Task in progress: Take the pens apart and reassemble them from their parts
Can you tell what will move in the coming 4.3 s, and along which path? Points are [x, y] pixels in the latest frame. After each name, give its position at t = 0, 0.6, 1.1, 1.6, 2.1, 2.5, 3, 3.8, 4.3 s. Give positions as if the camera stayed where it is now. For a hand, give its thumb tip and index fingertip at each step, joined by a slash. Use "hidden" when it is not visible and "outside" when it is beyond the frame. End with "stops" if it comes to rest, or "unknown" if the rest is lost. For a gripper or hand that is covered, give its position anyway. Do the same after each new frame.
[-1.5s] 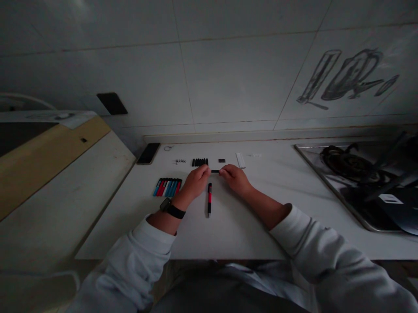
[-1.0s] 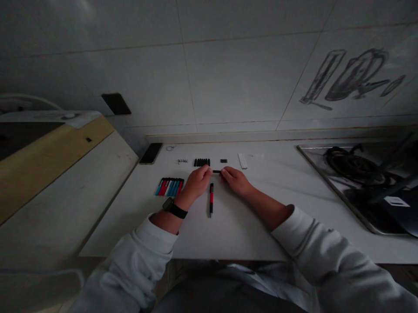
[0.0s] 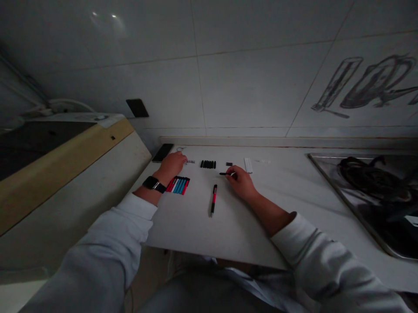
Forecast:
black pen grip section: [224, 174] [224, 175] [223, 176] [222, 168] [217, 163] stops
left hand: [185, 161]/[186, 164] [188, 163]/[189, 166] [200, 168]/[205, 163] [220, 176]/[225, 166] [218, 169]/[218, 163] [217, 166]/[218, 158] [210, 159]/[213, 159] [215, 166]/[218, 169] [216, 166]/[219, 169]
right hand: [228, 176]/[227, 174] [227, 177]/[226, 176] [227, 175]/[225, 171] [229, 170]/[231, 164] [230, 171]/[230, 165] [221, 180]/[219, 178] [217, 177]/[215, 178] [275, 162]/[274, 161] [273, 163]/[272, 162]

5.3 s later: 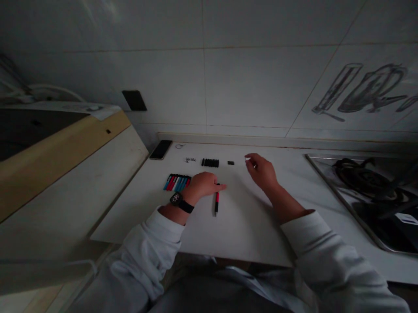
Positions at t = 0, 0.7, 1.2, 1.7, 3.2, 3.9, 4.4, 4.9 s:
red pen barrel with black clip: [217, 196] [218, 165] [221, 169] [219, 171] [220, 171] [221, 173] stops
black pen grip section: [216, 208] [227, 171] [231, 170] [230, 172] [230, 172] [233, 174] stops
left hand: [226, 186]/[214, 188] [213, 161]/[212, 164] [221, 171]/[223, 169] [221, 172]/[222, 171] [220, 171]/[222, 170] [222, 174]/[223, 172] stops
right hand: [247, 163]/[245, 158] [228, 173]/[227, 175] [233, 168]/[233, 175] [233, 171]/[232, 176] [231, 174]/[228, 175] [230, 177]/[228, 174] stops

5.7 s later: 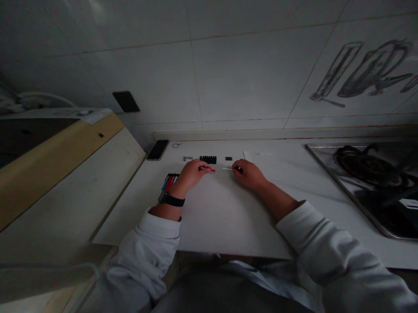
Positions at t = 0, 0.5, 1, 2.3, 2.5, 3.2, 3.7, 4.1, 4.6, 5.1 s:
red pen barrel with black clip: [208, 169] [211, 174] [205, 168] [189, 182] [188, 185] [188, 188] hidden hidden hidden hidden
black pen grip section: [238, 169] [237, 172] [236, 173] [236, 173] [237, 173] [235, 169] [221, 172] [216, 172] stops
thin white ink refill: [227, 169] [225, 172] [225, 173] [225, 172] [226, 173] [226, 165] [230, 167] [233, 164] [253, 148] [252, 158]
left hand: [210, 169]/[211, 169] [211, 172]/[215, 171] [206, 166]/[207, 165] [196, 173]/[196, 175] [195, 175]/[195, 175] [208, 167]/[208, 167] [224, 175]/[223, 171] [220, 174]/[222, 171] [219, 172]/[220, 173] [220, 174]/[220, 174]
right hand: [234, 171]/[232, 171] [233, 174]/[232, 174] [233, 174]/[231, 174] [233, 174]/[231, 174] [233, 174]/[231, 174] [229, 169]/[228, 170] [226, 170]/[227, 169] [230, 164]/[232, 165] [251, 151]/[250, 149] [255, 157]/[255, 156]

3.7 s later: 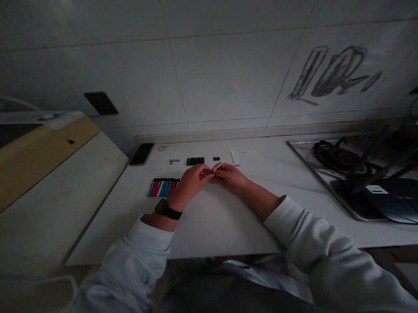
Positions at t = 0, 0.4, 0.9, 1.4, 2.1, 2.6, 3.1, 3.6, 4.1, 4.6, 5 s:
thin white ink refill: [217, 167] [220, 164] [239, 147] [239, 157] [238, 157] hidden hidden hidden hidden hidden hidden
small metal pen spring: hidden hidden [209, 171] [210, 173] [210, 173] [209, 169] [222, 157] [220, 158] [219, 158] [218, 159] hidden
left hand: [212, 175]/[211, 172] [208, 175]/[210, 172] [207, 173]/[208, 174] [208, 175]/[208, 176] [208, 175]/[209, 176] [208, 172]/[208, 172] [208, 171]/[208, 171] [207, 171]/[208, 171] [209, 173]/[208, 170] [211, 175]/[211, 166] [206, 168]/[205, 173]
right hand: [213, 171]/[215, 170] [217, 165]/[220, 165] [237, 150]/[236, 148] [242, 156]/[241, 155] [242, 158]/[239, 157] [211, 170]/[210, 171] [225, 154]/[224, 154] [223, 157]/[223, 157] [222, 158]/[222, 157] [213, 170]/[215, 178] [217, 165]/[218, 174]

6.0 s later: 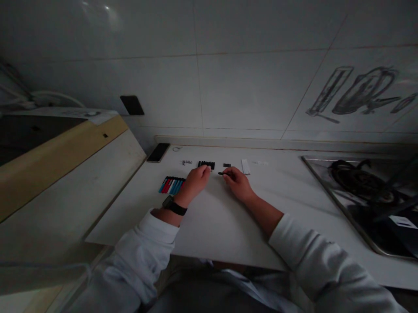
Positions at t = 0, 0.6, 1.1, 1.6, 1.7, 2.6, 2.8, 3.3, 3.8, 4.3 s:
black pen grip section: [223, 173] [221, 177] [220, 178] [225, 173] [231, 169] [217, 163] [216, 163] stops
left hand: [209, 167]/[208, 176] [187, 164]/[188, 166] [186, 165]/[188, 165] [203, 161]/[205, 156] [214, 166]/[215, 161] [216, 170]/[218, 161] [215, 168]/[218, 161] [214, 171]/[217, 164] [223, 168]/[227, 162] [225, 180]/[219, 187]
right hand: [223, 176]/[223, 175] [222, 179]/[221, 178] [221, 180]/[221, 178] [227, 173]/[224, 170] [231, 169]/[231, 164] [228, 175]/[228, 168] [228, 176]/[227, 170] [227, 177]/[227, 170] [228, 177]/[227, 171] [228, 181]/[226, 181]

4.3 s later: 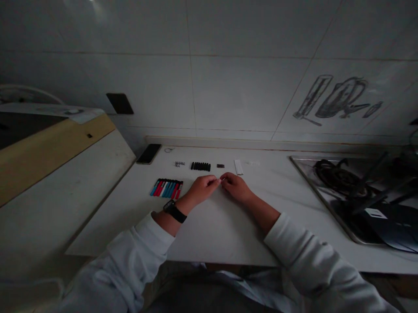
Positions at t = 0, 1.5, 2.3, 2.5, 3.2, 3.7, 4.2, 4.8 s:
left hand: [220, 180]/[214, 188] [212, 176]/[212, 183] [195, 132]/[197, 143] unknown
right hand: [222, 182]/[220, 181] [220, 185]/[218, 186] [185, 211]/[184, 205] [170, 219]/[172, 213] [160, 257]/[164, 254] [239, 145]/[237, 145] unknown

